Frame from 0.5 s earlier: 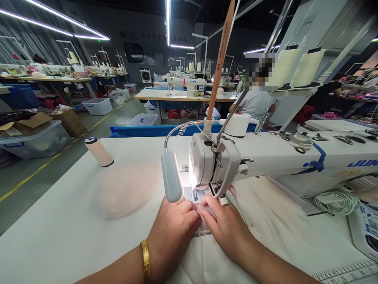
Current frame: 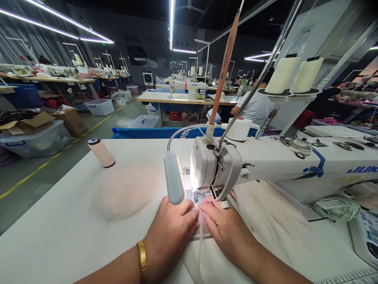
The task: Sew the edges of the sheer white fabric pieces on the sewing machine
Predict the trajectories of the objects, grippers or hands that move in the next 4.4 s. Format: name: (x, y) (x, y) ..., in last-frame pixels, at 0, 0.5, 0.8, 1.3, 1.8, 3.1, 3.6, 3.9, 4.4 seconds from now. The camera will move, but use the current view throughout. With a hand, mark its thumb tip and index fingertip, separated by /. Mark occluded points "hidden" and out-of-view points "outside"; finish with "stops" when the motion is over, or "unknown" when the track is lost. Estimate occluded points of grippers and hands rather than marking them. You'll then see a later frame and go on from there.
sheer white fabric piece: (201, 249) (202, 240) (200, 243) (199, 205) (198, 220) (197, 207) (199, 218) stops
left hand: (195, 215)/(195, 222) (196, 220)/(197, 218) (188, 245)/(190, 239) (189, 211)/(192, 213) (200, 221)/(189, 236) (192, 202)/(194, 216) (193, 227)/(195, 237) (194, 221)/(193, 229) (190, 219)/(194, 230)
right hand: (208, 210)/(200, 215) (210, 211)/(200, 209) (203, 254)/(201, 235) (211, 203)/(208, 213) (207, 223)/(212, 237) (210, 207)/(201, 214) (204, 237)/(208, 239) (205, 227)/(202, 229) (208, 222)/(207, 232)

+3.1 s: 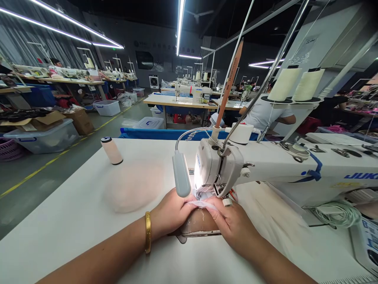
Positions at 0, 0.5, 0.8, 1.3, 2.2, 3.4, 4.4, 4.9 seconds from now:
sheer white fabric piece: (200, 204) (201, 215) (201, 212) (200, 213) (199, 207) (200, 218) (200, 217) (199, 206)
left hand: (195, 200)/(196, 213) (196, 223)/(197, 233) (196, 218)/(195, 225) (192, 216)/(196, 227) (193, 203)/(194, 209) (195, 220)/(192, 231) (185, 225)/(188, 233) (191, 210)/(193, 219)
right hand: (212, 205)/(203, 211) (205, 233)/(210, 235) (207, 224)/(204, 226) (210, 219)/(209, 229) (210, 212)/(203, 209) (214, 224)/(210, 233) (214, 221)/(208, 230) (215, 213)/(201, 214)

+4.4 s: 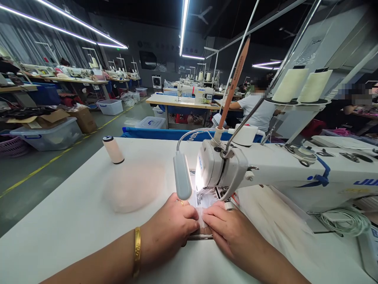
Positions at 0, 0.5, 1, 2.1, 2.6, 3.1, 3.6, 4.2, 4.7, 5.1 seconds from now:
sheer white fabric piece: (201, 219) (200, 208) (199, 203) (193, 221) (201, 227) (201, 225) (201, 224) (200, 226) (204, 236) (215, 270)
left hand: (185, 227)/(188, 235) (192, 212)/(194, 221) (191, 203)/(192, 205) (183, 204)/(182, 213) (194, 209)/(205, 205) (191, 210)/(204, 205) (192, 209)/(205, 205) (191, 207)/(199, 217) (196, 216)/(203, 227) (207, 241)/(204, 253)
right hand: (215, 224)/(209, 233) (216, 216)/(201, 216) (215, 210)/(202, 199) (201, 236)/(206, 240) (208, 216)/(212, 232) (208, 216)/(214, 233) (208, 216)/(217, 234) (208, 218)/(213, 233) (215, 228)/(210, 233) (218, 241)/(223, 248)

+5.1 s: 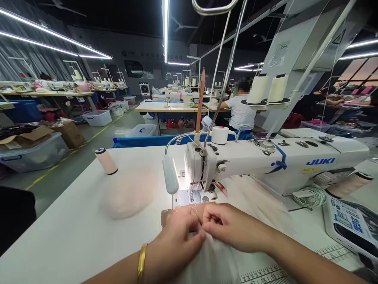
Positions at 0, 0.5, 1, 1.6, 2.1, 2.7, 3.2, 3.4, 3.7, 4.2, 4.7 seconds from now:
sheer white fabric piece: (208, 254) (202, 234) (198, 232) (198, 225) (197, 221) (196, 200) (198, 206) (197, 212) (197, 211) (196, 210) (194, 209)
left hand: (200, 232)/(198, 242) (189, 213)/(191, 225) (189, 212)/(189, 223) (188, 207)/(189, 216) (186, 209)/(190, 214) (184, 214)/(191, 213) (192, 209)/(191, 220) (191, 218)/(193, 228) (189, 213)/(193, 220) (189, 214)/(191, 221) (187, 202)/(189, 210)
right hand: (209, 229)/(213, 234) (207, 208)/(207, 212) (204, 214)/(198, 222) (207, 206)/(198, 210) (206, 205)/(197, 206) (206, 204)/(202, 213) (204, 211)/(207, 223) (199, 232)/(210, 232) (200, 227)/(209, 228) (202, 222)/(202, 225) (202, 216)/(198, 216)

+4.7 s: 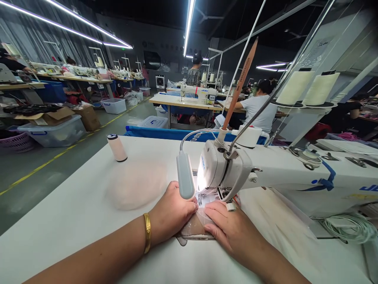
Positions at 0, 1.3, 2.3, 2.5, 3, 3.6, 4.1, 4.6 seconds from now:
sheer white fabric piece: (201, 213) (201, 204) (202, 203) (205, 207) (200, 211) (197, 208) (199, 205) (200, 205)
left hand: (194, 204)/(195, 213) (191, 195)/(194, 203) (195, 200)/(192, 208) (200, 210)/(195, 218) (194, 224)/(191, 219) (196, 211)/(192, 214) (195, 200)/(192, 208) (194, 205)/(193, 210)
right hand: (209, 222)/(204, 221) (211, 214)/(205, 207) (215, 210)/(206, 210) (215, 211)/(206, 214) (210, 218)/(200, 211) (204, 209)/(206, 219) stops

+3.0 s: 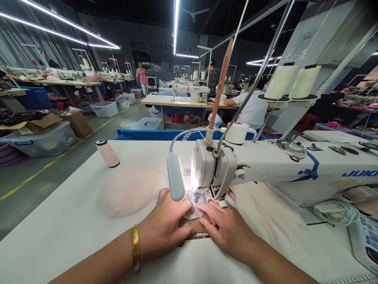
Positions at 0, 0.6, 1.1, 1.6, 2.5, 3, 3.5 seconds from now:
left hand: (191, 224)/(187, 220) (192, 211)/(188, 214) (190, 200)/(188, 209) (190, 205)/(188, 211) (190, 218)/(196, 227) (190, 217)/(199, 226) (189, 224)/(193, 232)
right hand: (206, 217)/(196, 211) (200, 209)/(203, 218) (202, 207)/(205, 216) (201, 207)/(204, 218) (209, 219)/(198, 225) (208, 219)/(199, 226) (210, 216)/(198, 217)

